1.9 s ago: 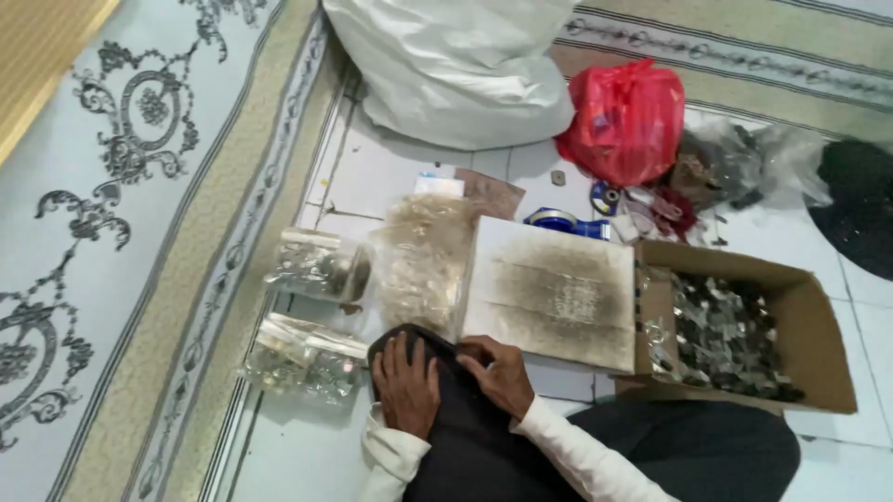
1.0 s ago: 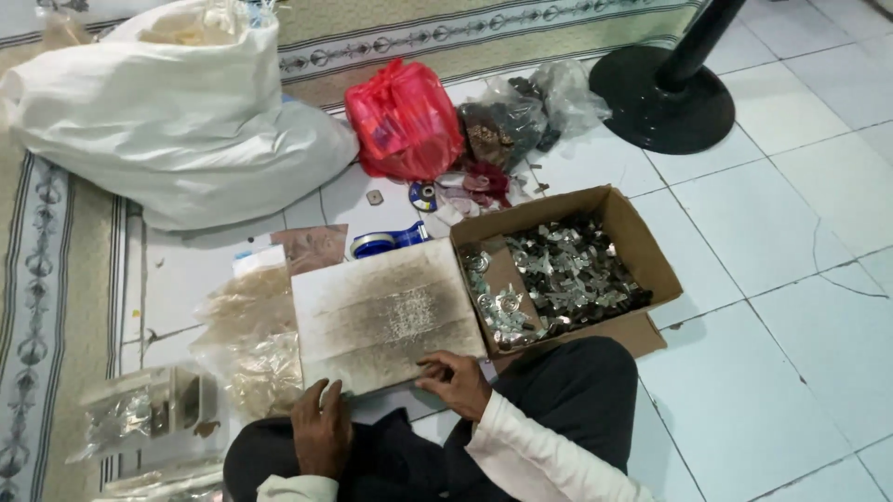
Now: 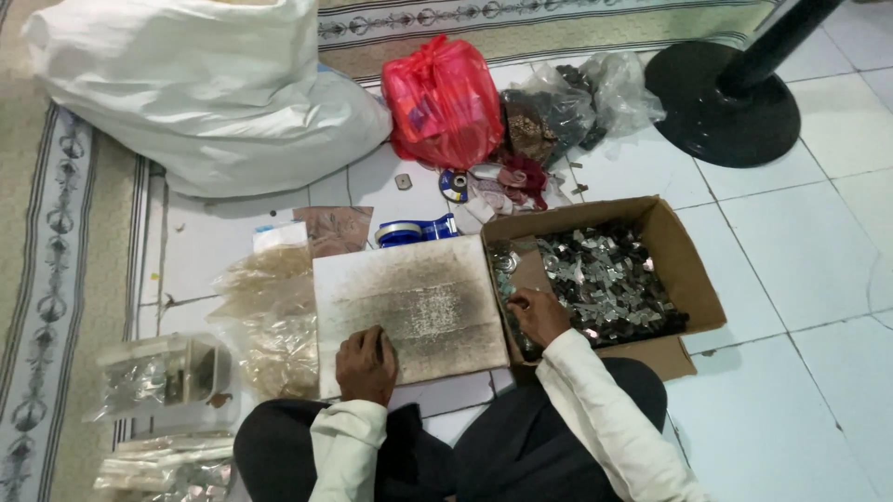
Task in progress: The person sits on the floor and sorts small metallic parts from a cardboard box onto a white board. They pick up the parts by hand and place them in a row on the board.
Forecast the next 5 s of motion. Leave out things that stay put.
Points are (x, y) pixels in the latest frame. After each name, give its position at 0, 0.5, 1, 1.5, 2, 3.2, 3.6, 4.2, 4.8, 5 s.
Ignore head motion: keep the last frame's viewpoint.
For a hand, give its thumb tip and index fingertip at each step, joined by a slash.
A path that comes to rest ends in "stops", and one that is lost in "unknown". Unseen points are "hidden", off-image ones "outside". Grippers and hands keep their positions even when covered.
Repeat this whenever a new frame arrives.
left hand: (384, 336)/(380, 329) (382, 340)/(378, 332) (457, 316)/(460, 305) (507, 283)/(508, 286) (502, 291)/(503, 300) (511, 290)/(511, 291) (514, 295)/(512, 291) (516, 281)/(513, 286) (520, 281)/(514, 280) (518, 286)/(515, 292)
right hand: (510, 305)/(510, 299) (510, 311)/(510, 303) (555, 281)/(553, 275) (578, 270)/(580, 266) (535, 298)/(518, 286) (537, 285)/(527, 272) (526, 288)/(532, 277) (542, 282)/(536, 274) (551, 268)/(546, 266) (558, 264)/(553, 261)

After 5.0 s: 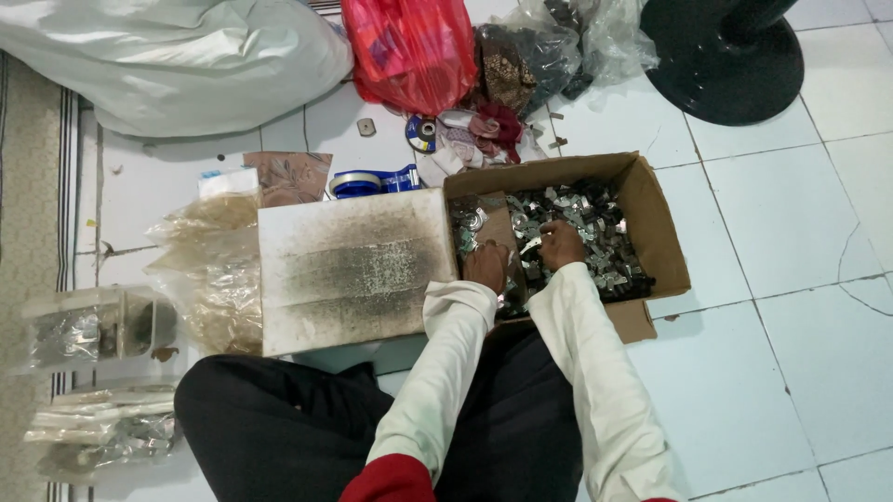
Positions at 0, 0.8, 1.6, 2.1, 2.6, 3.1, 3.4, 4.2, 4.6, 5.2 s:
wing-shaped metal piece: hidden hidden hidden (331, 279) (303, 277) stops
wing-shaped metal piece: (530, 245) (531, 241) (551, 234) (400, 277) (315, 279) (316, 270) stops
left hand: (502, 257)/(498, 263) (515, 261)/(509, 260) (500, 255)/(503, 250) (340, 276)/(338, 268) (303, 276)/(295, 270) (392, 267)/(390, 260) (498, 271)/(503, 271) (501, 271)/(501, 274) stops
right hand: (546, 234)/(542, 231) (544, 234)/(542, 226) (553, 227)/(555, 219) (397, 271)/(406, 262) (322, 287)/(335, 275) (449, 258)/(453, 249) (544, 262)/(539, 252) (527, 277)/(518, 268) (528, 273)/(528, 270) (527, 265)/(513, 265)

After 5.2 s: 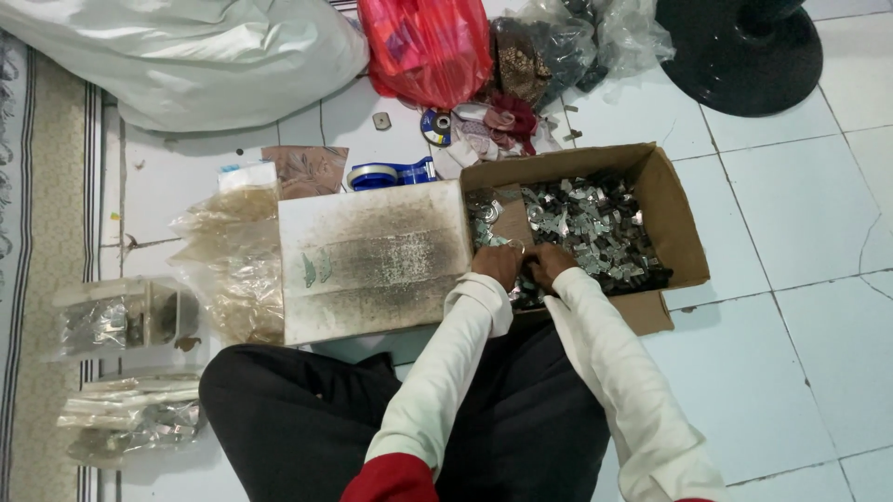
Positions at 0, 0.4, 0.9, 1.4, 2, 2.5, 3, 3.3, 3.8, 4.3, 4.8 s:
wing-shaped metal piece: hidden hidden hidden (524, 237) (416, 251) (341, 262) (331, 262) stops
wing-shaped metal piece: hidden hidden hidden (549, 235) (449, 255) (352, 270) (343, 265) stops
left hand: (510, 262)/(511, 270) (511, 266)/(507, 273) (516, 264)/(512, 261) (529, 237)/(530, 230) (427, 251)/(424, 239) (347, 264)/(342, 253) (452, 256)/(457, 249) (516, 261)/(516, 263) (512, 254)/(513, 259) (513, 239)/(511, 240) (507, 238)/(507, 230)
right hand: (532, 261)/(518, 261) (542, 250)/(538, 242) (542, 245)/(539, 236) (550, 230)/(552, 222) (456, 259)/(462, 248) (376, 266)/(377, 256) (521, 248)/(518, 236) (541, 262)/(533, 256) (537, 258)/(538, 250) (539, 250)/(536, 255) (544, 250)/(544, 247)

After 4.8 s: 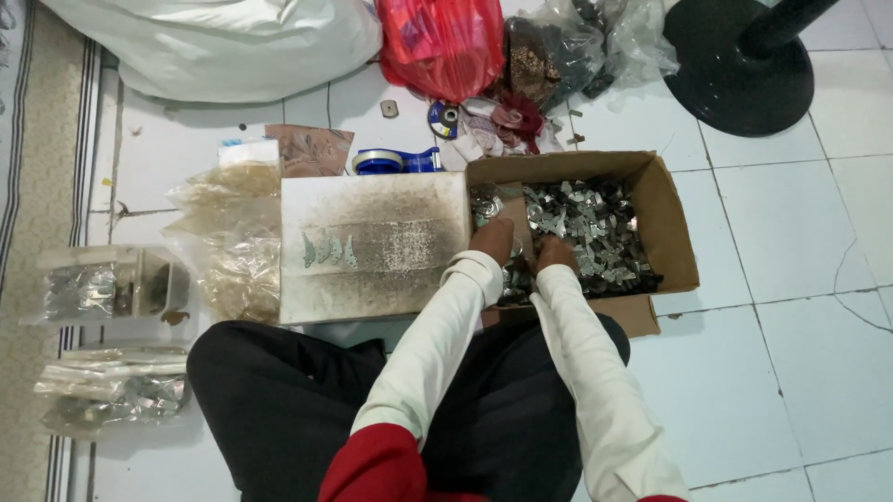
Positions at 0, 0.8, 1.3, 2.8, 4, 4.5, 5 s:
shiny metal piece: hidden hidden hidden (504, 216) (328, 245) stops
shiny metal piece: hidden hidden (556, 234) (540, 217) (338, 256) stops
left hand: (503, 243)/(503, 235) (486, 204)/(483, 213) (496, 236)/(485, 228) (502, 224)/(509, 213) (437, 231)/(442, 221) (497, 215)/(494, 230) (486, 215)/(484, 232)
right hand: (538, 257)/(538, 254) (529, 243)/(533, 243) (541, 229)/(547, 231) (541, 216)/(543, 216) (491, 210)/(496, 207) (529, 203)/(528, 196) (537, 201)/(543, 197)

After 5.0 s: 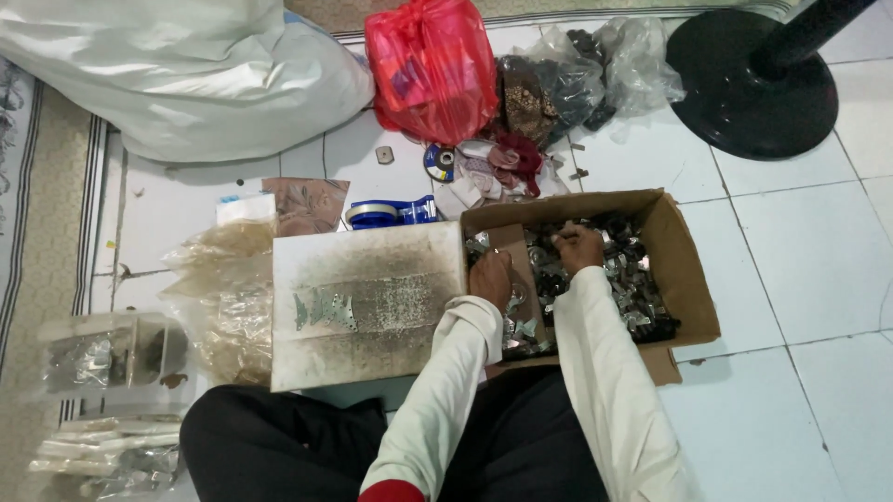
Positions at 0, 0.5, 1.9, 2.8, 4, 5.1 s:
shiny metal piece: hidden (542, 257) (510, 263) (368, 296) stops
left hand: (503, 255)/(502, 272) (553, 265)/(545, 252) (511, 264)/(512, 254) (370, 292)/(366, 288) (556, 278)/(553, 280) (525, 287)/(523, 276)
right hand: (556, 234)/(561, 230) (552, 258)/(558, 249) (558, 242)/(567, 238) (437, 278)/(443, 270) (576, 268)/(586, 259) (569, 267)/(573, 258)

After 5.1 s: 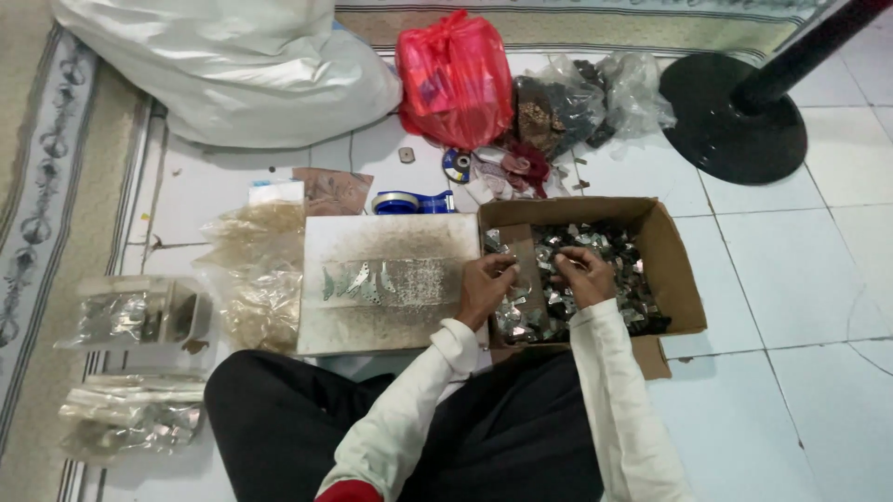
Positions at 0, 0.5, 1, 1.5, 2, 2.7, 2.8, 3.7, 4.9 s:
left hand: (518, 270)/(517, 262) (384, 286)/(384, 278) (431, 273)/(431, 261) (546, 285)/(544, 287) (556, 283)/(552, 281) (558, 286)/(554, 285) (551, 280)/(550, 277) (516, 278)/(518, 277) (525, 282)/(524, 276)
right hand: (558, 257)/(562, 250) (424, 289)/(424, 279) (503, 262)/(500, 252) (594, 290)/(588, 280) (592, 290)/(588, 282) (583, 307)/(579, 294) (583, 306)/(575, 293) (592, 261)/(590, 251) (561, 259)/(567, 254)

